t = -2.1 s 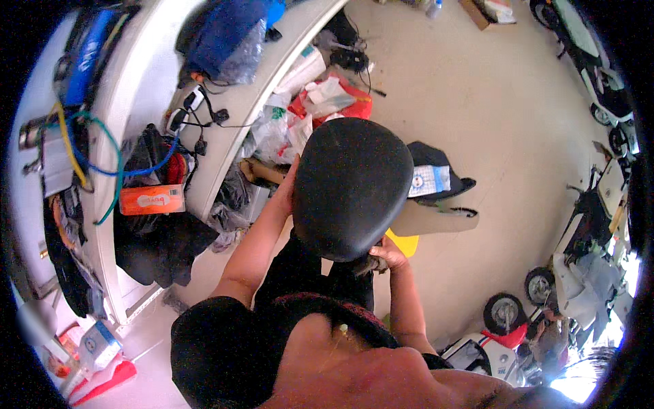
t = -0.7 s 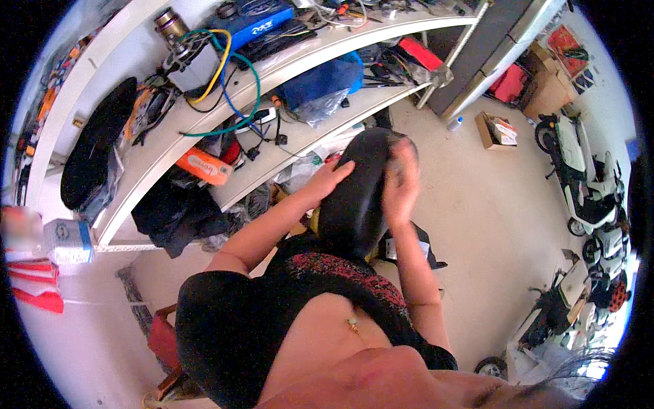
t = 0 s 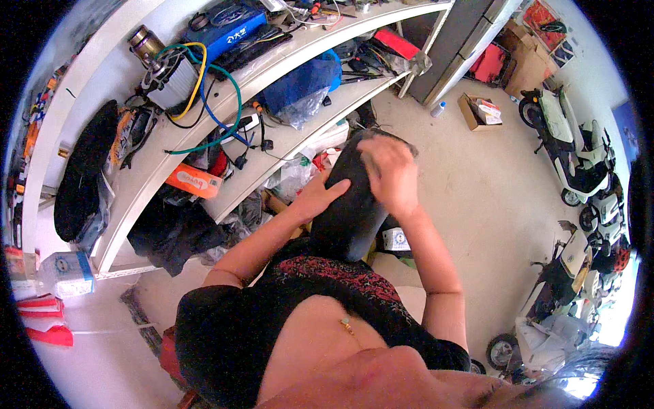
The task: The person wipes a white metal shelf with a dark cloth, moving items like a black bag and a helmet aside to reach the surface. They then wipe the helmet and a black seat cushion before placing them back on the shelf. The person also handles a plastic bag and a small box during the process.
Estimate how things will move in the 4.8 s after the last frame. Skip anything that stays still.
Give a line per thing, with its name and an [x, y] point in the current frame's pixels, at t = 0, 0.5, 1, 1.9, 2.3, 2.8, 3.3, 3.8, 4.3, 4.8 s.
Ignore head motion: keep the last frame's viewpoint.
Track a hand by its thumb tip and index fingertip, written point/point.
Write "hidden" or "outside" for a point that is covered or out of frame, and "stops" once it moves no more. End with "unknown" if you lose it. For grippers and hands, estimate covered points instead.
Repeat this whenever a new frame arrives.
black scooter seat cushion: [354, 199] [370, 198] [361, 194] [352, 195] [336, 192] [337, 190] [318, 185] [276, 223] [218, 236] [142, 222]
dark gray wiping cloth: [376, 151] [386, 129] [368, 136] [321, 155] [395, 135] [365, 148] [300, 147] [241, 151] [195, 155] [134, 188]
left hand: [348, 181]/[345, 172] [363, 194]/[357, 180] [328, 187]/[331, 170] [371, 130]/[370, 142] [365, 129]/[363, 141] [365, 129]/[362, 139] [321, 116]/[325, 132] [233, 184]/[247, 193] [187, 271]/[195, 256] [137, 271]/[137, 250]
right hand: [368, 162]/[362, 149] [392, 128]/[387, 124] [406, 155]/[395, 154] [337, 188]/[320, 171] [398, 151]/[408, 128] [377, 175]/[369, 150] [365, 200]/[356, 197] [343, 202]/[329, 197] [199, 150]/[196, 141] [145, 197]/[141, 185]

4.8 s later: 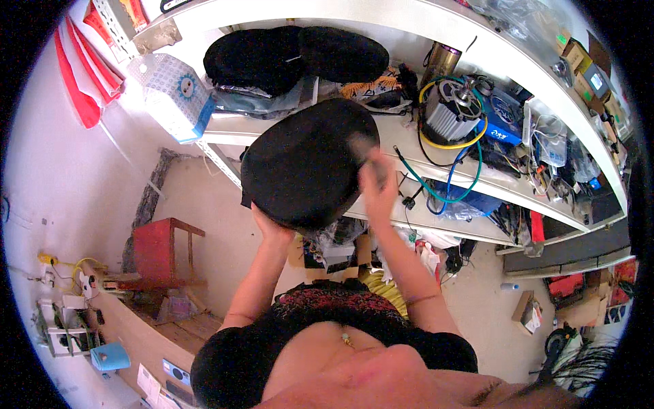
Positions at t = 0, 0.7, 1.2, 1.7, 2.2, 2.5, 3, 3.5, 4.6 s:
black scooter seat cushion: [309, 164] [308, 170] [316, 172] [330, 169] [331, 167] [324, 168] [320, 166] [327, 151] [328, 214]
dark gray wiping cloth: [362, 148] [324, 136] [339, 104] [336, 97] [313, 134] [347, 102] [376, 138] [390, 151] [394, 160]
left hand: [255, 191]/[273, 174] [264, 206]/[275, 184] [270, 205]/[284, 185] [279, 200]/[298, 182] [281, 199]/[297, 180] [274, 200]/[289, 181] [271, 199]/[283, 181] [283, 178]/[298, 163] [236, 232]/[258, 221]
right hand: [364, 168]/[370, 155] [337, 142]/[321, 135] [347, 107]/[334, 98] [336, 102]/[328, 93] [321, 138]/[307, 130] [356, 114]/[342, 102] [383, 152]/[382, 146] [381, 171]/[386, 165] [396, 161]/[389, 153]

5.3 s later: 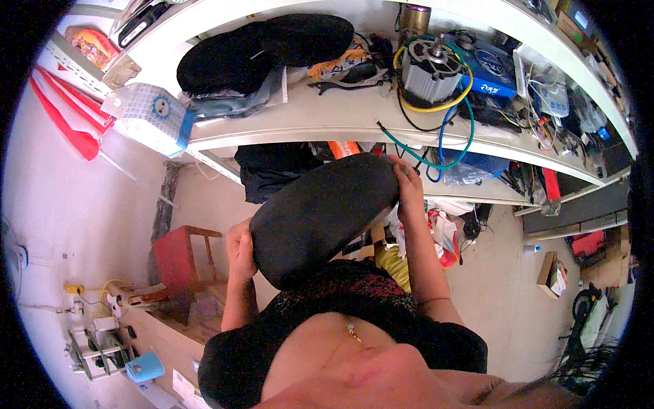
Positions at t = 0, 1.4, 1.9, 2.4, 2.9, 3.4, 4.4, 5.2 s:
black scooter seat cushion: [323, 219] [344, 221] [340, 233] [350, 221] [338, 210] [334, 208] [423, 254] [423, 217]
dark gray wiping cloth: [394, 164] [345, 206] [332, 202] [382, 180] [358, 241] [381, 245] [432, 303] [442, 250]
left hand: [246, 229]/[264, 223] [315, 214]/[310, 220] [311, 201]/[310, 217] [320, 188]/[335, 200] [308, 186]/[322, 191] [294, 193]/[311, 188] [380, 223]/[389, 239] [390, 197]/[396, 207]
right hand: [396, 167]/[389, 158] [339, 229]/[325, 215] [337, 223]/[327, 210] [389, 183]/[383, 176] [369, 258]/[356, 254] [381, 247]/[379, 240] [451, 293]/[443, 279] [449, 240]/[446, 236]

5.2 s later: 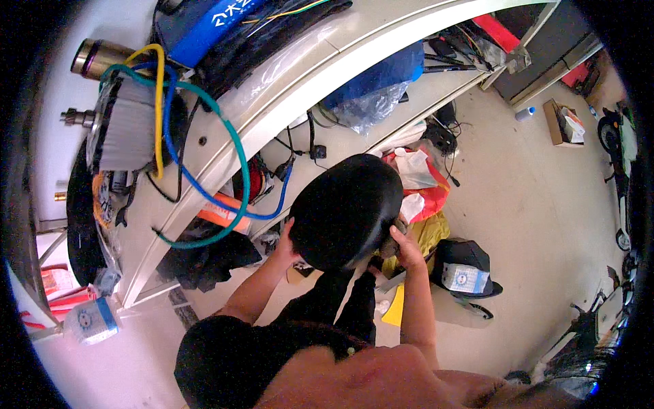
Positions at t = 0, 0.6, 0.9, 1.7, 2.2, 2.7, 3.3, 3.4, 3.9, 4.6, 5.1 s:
black scooter seat cushion: [345, 212] [354, 143] [378, 160] [326, 154] [321, 145] [323, 132] [314, 120] stops
dark gray wiping cloth: [391, 241] [377, 184] [394, 207] [356, 168] [351, 139] [356, 129] [369, 287] [376, 305] [360, 293] [366, 287] [395, 278]
clear plastic bag with red booklet: [414, 170] [414, 170] [414, 170] [414, 170] [414, 170] [414, 170] [414, 170] [414, 170] [414, 170] [418, 183] [407, 251]
black power cords with plugs: [306, 153] [306, 153] [306, 153] [289, 161] [289, 161] [282, 160] stops
left hand: [291, 218]/[312, 217] [325, 168]/[346, 167] [329, 169]/[327, 170] [299, 159]/[295, 160] [289, 152]/[281, 142] [328, 143]/[303, 130] [351, 181]/[348, 161] [357, 219]/[360, 205] [383, 232]/[384, 228] [402, 198]/[402, 197] [391, 274]/[396, 263]
right hand: [390, 228]/[392, 211] [363, 184]/[370, 170] [377, 208]/[387, 198] [343, 172]/[347, 160] [341, 134]/[341, 128] [350, 123]/[358, 120] [369, 274]/[370, 275] [380, 293]/[377, 296] [363, 285]/[365, 281] [373, 279]/[371, 277] [405, 265]/[404, 264]

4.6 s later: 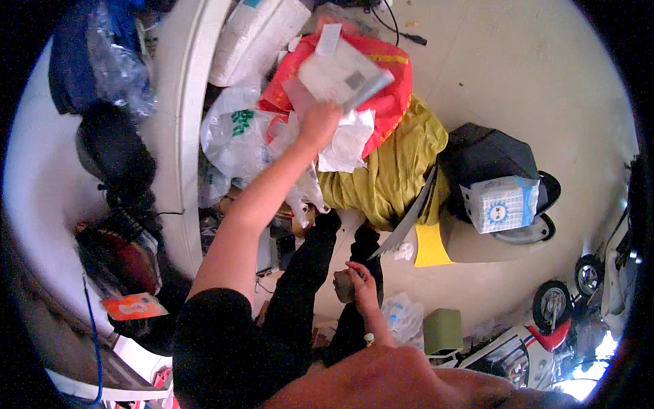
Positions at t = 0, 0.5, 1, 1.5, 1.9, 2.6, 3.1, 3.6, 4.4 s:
dark gray wiping cloth: [344, 285] [367, 285] outside outside hidden hidden hidden hidden outside
clear plastic bag with red booklet: [339, 79] [351, 263] outside hidden hidden hidden hidden hidden hidden
left hand: [330, 118]/[332, 114] [348, 295]/[348, 275] [212, 391]/[216, 360] outside unknown
right hand: [350, 269]/[348, 264] [373, 261]/[374, 251] outside/[307, 405] outside unknown

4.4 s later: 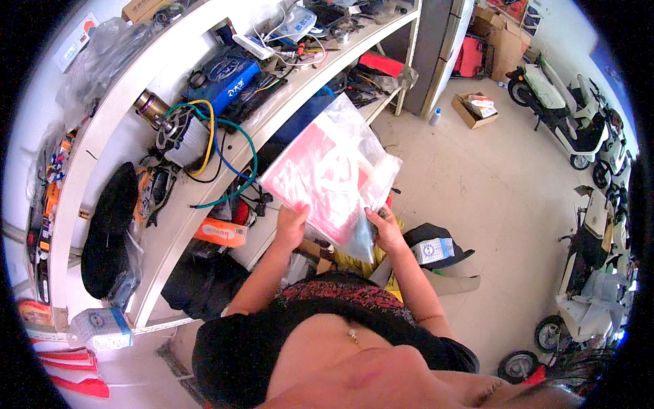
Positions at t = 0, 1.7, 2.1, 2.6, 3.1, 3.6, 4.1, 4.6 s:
dark gray wiping cloth: [374, 225] [409, 335] [405, 291] [384, 365] [413, 373] [434, 403] hidden hidden
clear plastic bag with red booklet: [329, 176] [287, 235] [300, 238] [303, 247] [345, 266] [430, 304] [464, 277] [508, 268]
left hand: [302, 201]/[302, 184] [284, 238]/[287, 214] [296, 233]/[302, 217] [304, 246]/[310, 233] [349, 268]/[348, 259] [427, 303]/[426, 291] [467, 279]/[463, 271] [506, 269]/[501, 264]
right hand: [369, 210]/[368, 200] [415, 324]/[414, 325] [408, 293]/[412, 286] [388, 362]/[392, 359] [415, 377]/[421, 371] [435, 403]/[441, 399] [467, 389]/[468, 387] [523, 340]/[524, 337]

